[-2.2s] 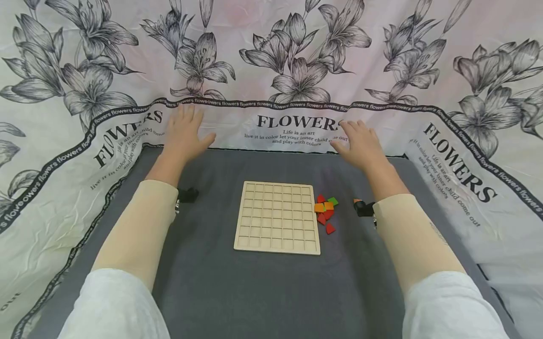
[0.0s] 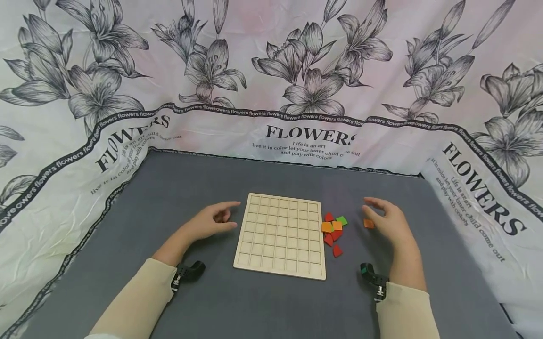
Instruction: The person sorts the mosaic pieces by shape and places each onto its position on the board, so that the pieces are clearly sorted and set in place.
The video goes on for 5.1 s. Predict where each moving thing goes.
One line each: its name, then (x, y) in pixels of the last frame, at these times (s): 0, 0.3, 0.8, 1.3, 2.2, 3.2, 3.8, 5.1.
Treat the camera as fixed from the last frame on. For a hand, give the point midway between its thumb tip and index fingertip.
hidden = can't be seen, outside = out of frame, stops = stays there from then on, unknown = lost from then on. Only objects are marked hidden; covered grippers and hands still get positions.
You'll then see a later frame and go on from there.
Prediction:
pale orange square tile: (368, 224) (368, 224) (369, 224) (367, 217) (340, 199) (297, 197) (274, 205) (261, 219)
left hand: (244, 213) (249, 218) (250, 224) stops
right hand: (366, 202) (371, 208) (374, 223) (372, 218) (347, 201) (302, 199) (280, 207) (266, 218)

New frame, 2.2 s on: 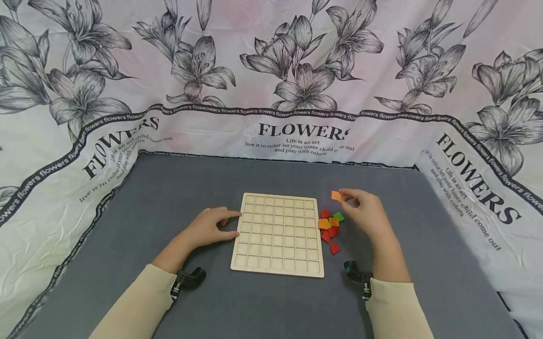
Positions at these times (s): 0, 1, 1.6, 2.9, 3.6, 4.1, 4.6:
pale orange square tile: (336, 196) (292, 195) (270, 204) (257, 219) stops
right hand: (343, 197) (298, 197) (276, 206) (262, 217) (288, 200) (323, 203) (329, 223)

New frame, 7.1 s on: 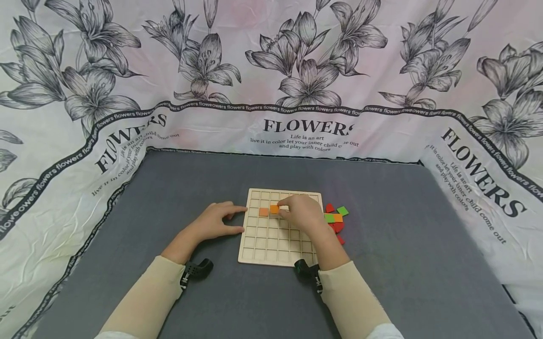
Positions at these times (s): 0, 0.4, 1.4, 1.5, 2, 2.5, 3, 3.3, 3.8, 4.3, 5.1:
green square tile: (343, 211) (343, 211) (343, 211) (343, 211) (343, 211) (343, 211) (343, 211) (343, 211) (342, 211) (347, 207) (336, 192)
right hand: (282, 209) (282, 211) (270, 213) (270, 213) (270, 213) (285, 200) (318, 190) (336, 192) (347, 210) (351, 207) (341, 192)

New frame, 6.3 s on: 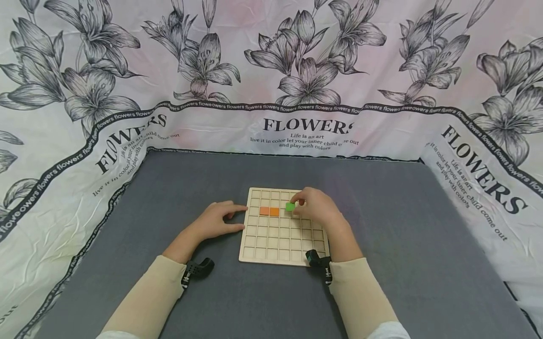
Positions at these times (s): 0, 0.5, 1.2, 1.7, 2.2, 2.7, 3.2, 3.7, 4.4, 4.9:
green square tile: (330, 216) (330, 216) (330, 216) (330, 216) (330, 216) (330, 217) (328, 213) (326, 199) (303, 204) (297, 220)
right hand: (295, 207) (291, 212) (295, 201) (321, 193) (334, 209) (334, 217) (334, 215) (331, 201) (309, 205) (302, 213)

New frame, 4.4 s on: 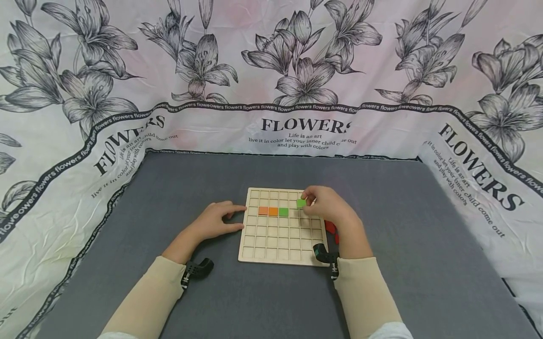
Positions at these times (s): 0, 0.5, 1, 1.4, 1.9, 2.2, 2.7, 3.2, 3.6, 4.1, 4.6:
green square tile: (302, 203) (296, 219) (295, 216) stops
right hand: (307, 205) (301, 213) (299, 218) (297, 214) (308, 200) (323, 199) (336, 208) (339, 210) (339, 214) (339, 208) (341, 207)

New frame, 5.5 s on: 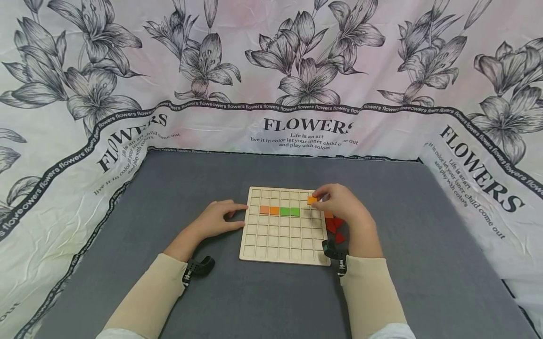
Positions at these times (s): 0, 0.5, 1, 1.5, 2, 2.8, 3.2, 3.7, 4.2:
bright orange square tile: (312, 201) (304, 212) stops
pale orange square tile: (329, 216) (329, 216) (329, 216) (329, 216) (328, 214) (330, 207) (329, 198) (315, 209) (315, 213)
right hand: (316, 201) (308, 212) (310, 213) (328, 198) (332, 213) (335, 208) (334, 200) (319, 210) (320, 214)

